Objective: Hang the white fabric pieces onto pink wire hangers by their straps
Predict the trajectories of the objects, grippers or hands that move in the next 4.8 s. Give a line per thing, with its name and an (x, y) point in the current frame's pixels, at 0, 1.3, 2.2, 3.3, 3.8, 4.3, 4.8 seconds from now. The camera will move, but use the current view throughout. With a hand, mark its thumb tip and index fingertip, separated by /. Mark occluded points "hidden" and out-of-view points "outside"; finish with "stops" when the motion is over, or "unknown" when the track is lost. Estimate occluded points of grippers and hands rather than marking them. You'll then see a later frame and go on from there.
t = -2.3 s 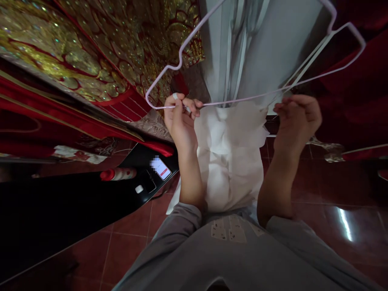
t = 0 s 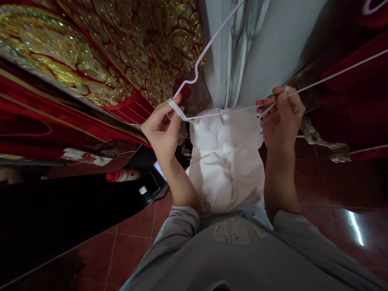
left hand: (180, 108)/(177, 105) (169, 101)/(177, 107) (165, 93)/(173, 105) (166, 96)/(173, 100) (164, 94)/(169, 100) (172, 95)/(176, 101) (188, 106)/(192, 109)
right hand: (280, 91)/(274, 94) (300, 98)/(301, 87) (359, 76)/(383, 63) (309, 66)/(325, 46) unknown

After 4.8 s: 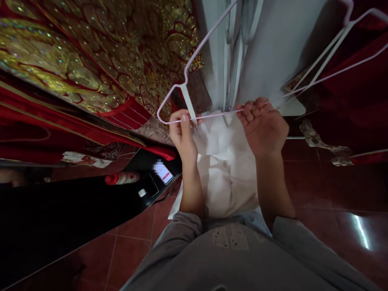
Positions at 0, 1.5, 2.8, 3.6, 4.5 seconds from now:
left hand: (183, 111)/(188, 114) (177, 109)/(186, 121) (174, 113)/(187, 121) (160, 126)/(161, 119) (179, 79)/(188, 93)
right hand: (262, 107)/(259, 109) (266, 109)/(257, 117) unknown

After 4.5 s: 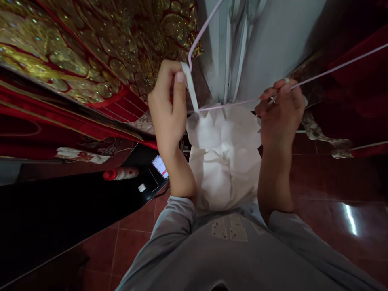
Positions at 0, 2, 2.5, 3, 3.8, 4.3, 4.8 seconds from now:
pink wire hanger: (246, 102) (245, 100) (248, 100) (239, 104) (236, 106) (234, 109) (243, 102)
white fabric garment with straps: (224, 157) (229, 155) (229, 157) (223, 160) (219, 157) (225, 162) (232, 156)
left hand: (177, 64)/(186, 81) (174, 95)/(185, 108) (178, 97)/(188, 109) (184, 111)/(191, 114) (109, 111)/(114, 71) (196, 103)/(205, 111) (198, 102)/(203, 112)
right hand: (281, 81)/(273, 93) (305, 70)/outside (243, 121)/(240, 99) (264, 104)/(251, 110) (258, 103)/(253, 111) (261, 104)/(251, 113) (293, 98)/(302, 92)

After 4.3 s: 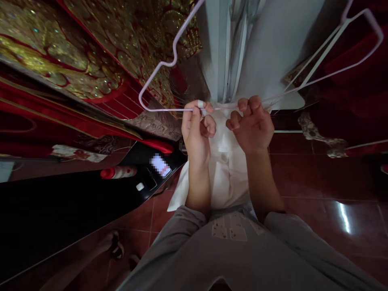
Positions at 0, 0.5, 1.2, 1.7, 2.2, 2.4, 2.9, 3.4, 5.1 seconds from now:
pink wire hanger: (233, 107) (243, 100) (244, 100) (242, 98) (245, 99) (248, 98) (243, 100) (248, 98) (239, 101)
white fabric garment with straps: (224, 159) (231, 154) (231, 155) (230, 152) (229, 153) (228, 155) (223, 156) (224, 154) (227, 152)
left hand: (196, 101)/(206, 109) (198, 100)/(203, 110) (193, 98)/(201, 108) (201, 98)/(206, 110) (198, 98)/(204, 110) (201, 98)/(207, 109) (166, 106)/(168, 98) (166, 95)/(164, 102) (142, 92)/(166, 110)
right hand: (260, 103)/(250, 112) (291, 98)/(300, 92) (330, 86)/(319, 96) unknown

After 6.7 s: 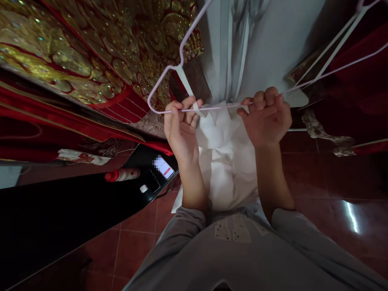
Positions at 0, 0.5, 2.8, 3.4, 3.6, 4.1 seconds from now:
pink wire hanger: (239, 105) (240, 105) (246, 100) (251, 103) (251, 103) (246, 103)
left hand: (170, 99)/(180, 111) (208, 116)/(210, 119) (175, 96)/(186, 112) (182, 105)/(185, 110) (164, 112)/(165, 108) (160, 102)/(154, 93)
right hand: (282, 91)/(264, 109) (287, 85)/(271, 107) outside (283, 86)/(277, 98) (288, 83)/(281, 97) (285, 83)/(272, 102)

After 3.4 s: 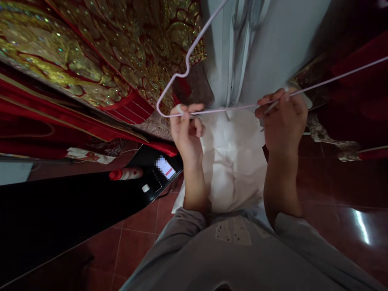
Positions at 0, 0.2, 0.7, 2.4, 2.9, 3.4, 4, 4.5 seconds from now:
left hand: (182, 108)/(186, 112) (166, 114)/(167, 110) (163, 104)/(156, 96) (162, 101)/(169, 108) (161, 99)/(166, 106) (164, 102)/(169, 111) (180, 112)/(187, 108) (134, 111)/(154, 92)
right hand: (281, 91)/(275, 102) (285, 88)/(279, 101) (282, 88)/(270, 105) (340, 94)/(349, 79) unknown

